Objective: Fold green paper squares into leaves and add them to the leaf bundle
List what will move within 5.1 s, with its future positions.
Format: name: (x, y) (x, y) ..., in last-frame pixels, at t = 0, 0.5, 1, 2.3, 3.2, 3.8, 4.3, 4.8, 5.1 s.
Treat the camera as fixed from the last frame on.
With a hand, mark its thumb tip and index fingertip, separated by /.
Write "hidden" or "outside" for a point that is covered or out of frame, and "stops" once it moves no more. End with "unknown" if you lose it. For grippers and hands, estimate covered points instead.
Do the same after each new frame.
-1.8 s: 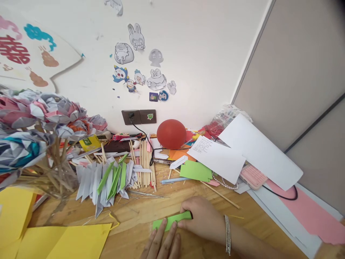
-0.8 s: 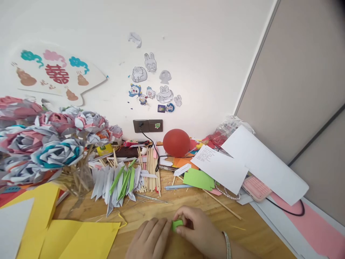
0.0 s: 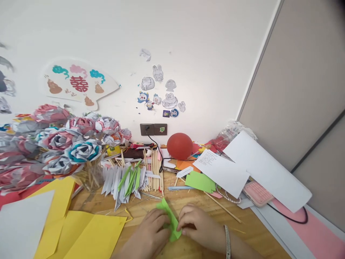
green folded paper leaf: (171, 220) (174, 221) (173, 216) (174, 214) (174, 215) (174, 215) (175, 213) (171, 223) (171, 218)
left hand: (170, 231)/(171, 240) (170, 237)/(173, 244) (172, 235)/(173, 240) (172, 230)/(172, 232) (172, 234)/(172, 233) (175, 227)/(173, 231) (174, 228)/(173, 231) (163, 215)/(169, 205) (163, 215)/(167, 216)
right hand: (182, 235)/(175, 236) (179, 245)/(176, 239) (177, 235)/(176, 231) (178, 241)/(178, 224) (180, 228)/(181, 225) (179, 227)/(182, 225) (177, 237)/(181, 214) (180, 238)/(176, 218) (184, 216)/(179, 212)

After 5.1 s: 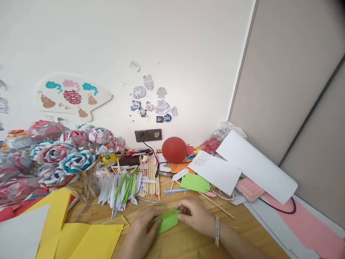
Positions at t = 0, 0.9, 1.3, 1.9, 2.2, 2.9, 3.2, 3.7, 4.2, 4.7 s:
green folded paper leaf: (168, 221) (172, 250) (170, 246) (170, 242) (169, 247) (165, 254) (168, 251) (146, 223) (162, 211) (167, 211)
left hand: (159, 219)/(164, 219) (169, 231)/(163, 244) (168, 226)/(162, 239) (170, 228)/(163, 240) (171, 228)/(164, 239) (167, 224)/(162, 235) (167, 221)/(158, 235) (140, 200)/(140, 210) (156, 211)/(163, 211) (165, 224)/(168, 219)
right hand: (180, 219)/(175, 215) (172, 234)/(167, 226) (172, 227)/(169, 217) (173, 231)/(166, 220) (170, 225)/(173, 225) (170, 229)/(175, 235) (169, 224)/(175, 230) (177, 213)/(176, 215) (169, 223)/(167, 226) (168, 228)/(169, 231)

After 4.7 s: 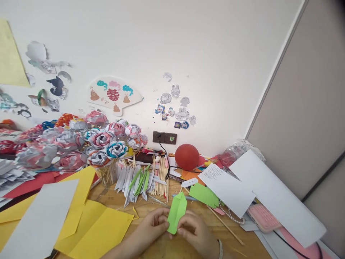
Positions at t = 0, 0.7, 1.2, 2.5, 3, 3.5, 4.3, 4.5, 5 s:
green folded paper leaf: (177, 212) (177, 210) (177, 211) (173, 212) (177, 219) (180, 243) (184, 253) (184, 251) (179, 242)
left hand: (175, 223)/(177, 220) (181, 232)/(178, 224) (179, 231)/(179, 225) (169, 229)/(172, 225) (170, 217)/(165, 224) (178, 226)/(169, 233) (180, 233)/(171, 239) (179, 233)/(170, 240) (181, 240)/(171, 239)
right hand: (177, 229)/(176, 232) (178, 226)/(178, 225) (178, 227)/(181, 226) (193, 209)/(189, 201) (182, 221)/(180, 217) (176, 229)/(175, 224) (176, 231)/(175, 228) (175, 240)/(174, 228) (178, 235)/(175, 228)

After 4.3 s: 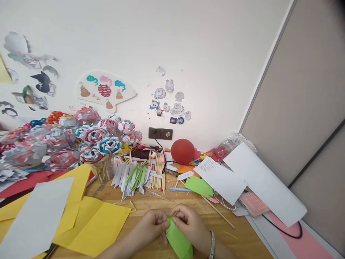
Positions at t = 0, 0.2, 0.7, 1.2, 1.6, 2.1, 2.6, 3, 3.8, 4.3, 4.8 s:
green folded paper leaf: (179, 240) (179, 238) (175, 230) (175, 235) (178, 239) (178, 241) (178, 243) (178, 242) (176, 240) (170, 215) (170, 212)
left hand: (175, 222)/(167, 228) (174, 222)/(166, 229) (176, 228)/(167, 228) (171, 214)/(167, 227) (173, 216)/(166, 229) (172, 217)/(165, 229) (172, 220)/(164, 231) (171, 221)/(164, 232) (174, 217)/(164, 230) (166, 204)/(160, 215) (165, 204)/(159, 213)
right hand: (171, 221)/(171, 218) (171, 228)/(170, 218) (174, 224)/(171, 218) (175, 224)/(169, 222) (171, 223)/(170, 221) (172, 223)/(172, 220) (169, 226)/(170, 220) (172, 224)/(171, 216) (172, 222)/(170, 216) (175, 217)/(175, 209) (177, 209)/(178, 208)

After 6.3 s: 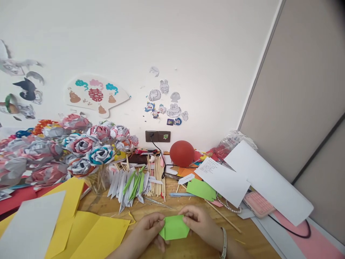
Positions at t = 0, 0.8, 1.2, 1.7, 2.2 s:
green folded paper leaf: (175, 227) (177, 224) (176, 221) stops
left hand: (168, 218)/(167, 227) (167, 231)/(165, 236) (168, 230)/(168, 236) (166, 221)/(167, 229) (165, 223)/(166, 231)
right hand: (181, 220)/(179, 218) (189, 227)/(186, 223) (186, 223)/(186, 228) (186, 223)/(186, 225) (182, 228)/(186, 228)

